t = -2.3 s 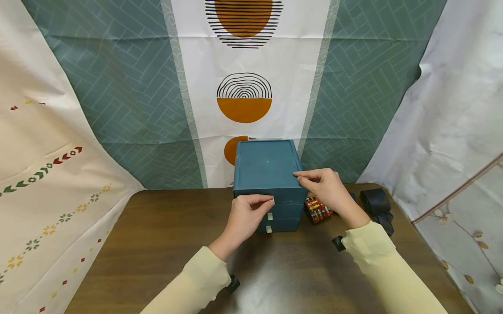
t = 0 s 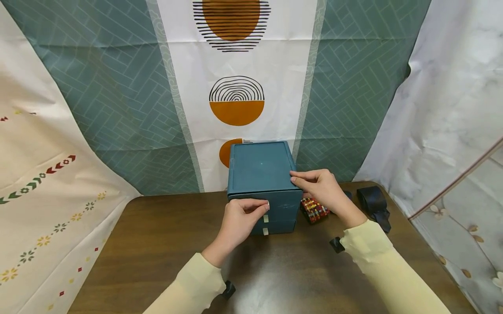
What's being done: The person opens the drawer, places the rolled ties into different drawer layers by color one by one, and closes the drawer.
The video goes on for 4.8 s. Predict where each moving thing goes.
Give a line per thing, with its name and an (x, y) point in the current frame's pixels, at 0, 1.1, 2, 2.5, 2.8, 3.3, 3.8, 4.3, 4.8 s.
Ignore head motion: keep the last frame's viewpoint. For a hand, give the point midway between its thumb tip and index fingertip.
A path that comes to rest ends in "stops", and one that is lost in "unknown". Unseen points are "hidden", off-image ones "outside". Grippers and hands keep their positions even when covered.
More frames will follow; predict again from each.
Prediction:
teal plastic drawer with cream pull tab: (265, 201) (266, 203) (266, 207) (267, 208) (267, 209) (267, 211) (267, 214) (268, 216) (269, 221)
left hand: (267, 205) (268, 210) (268, 213) (269, 215) unknown

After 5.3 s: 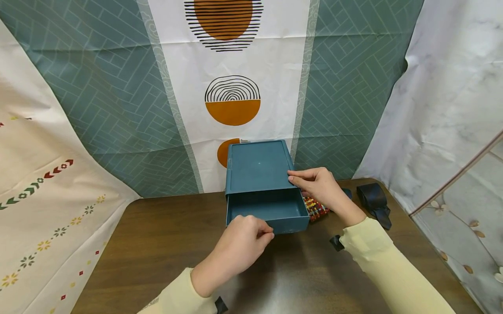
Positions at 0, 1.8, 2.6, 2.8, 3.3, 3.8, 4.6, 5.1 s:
teal plastic drawer with cream pull tab: (268, 227) (270, 236) stops
left hand: (272, 237) (275, 251) (238, 182) (225, 174) (230, 179) stops
right hand: (287, 176) (287, 176) (287, 177) (287, 177) (287, 177) (287, 177) (311, 180) (315, 191)

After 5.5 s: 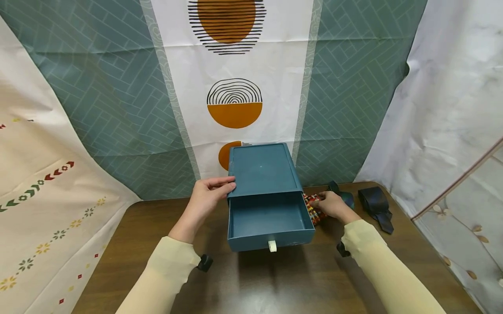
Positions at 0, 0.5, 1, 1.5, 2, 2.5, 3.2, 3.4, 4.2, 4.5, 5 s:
rolled red and yellow plaid tie: (315, 209) (314, 210) (313, 209) (314, 214) (318, 213) (314, 172) (297, 164) (282, 180) (264, 210) (265, 210) (265, 214)
right hand: (313, 198) (311, 201) (309, 204) (308, 211) (309, 209) (317, 165) (300, 157) (286, 171) (265, 200) (265, 202) (265, 209)

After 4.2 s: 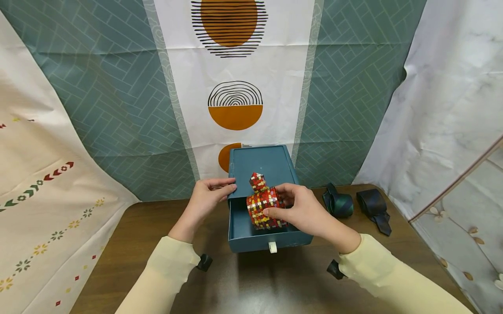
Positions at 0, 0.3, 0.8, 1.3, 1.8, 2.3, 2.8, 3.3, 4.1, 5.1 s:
right hand: (265, 201) (265, 203) (266, 210) (266, 214) (268, 215) (272, 216) (274, 213) (278, 204) (283, 245) (270, 250)

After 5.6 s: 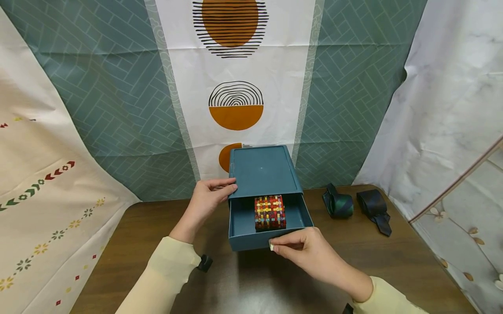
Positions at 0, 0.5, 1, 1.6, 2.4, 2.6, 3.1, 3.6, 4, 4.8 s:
teal plastic drawer with cream pull tab: (272, 240) (272, 238) (272, 235) (271, 231) (270, 226) (269, 226) (268, 221) (267, 220) (268, 218) (267, 214)
right hand: (269, 247) (269, 246) (268, 244) (267, 239) (266, 232) (266, 232) (266, 228) (266, 226) (266, 224) (265, 219)

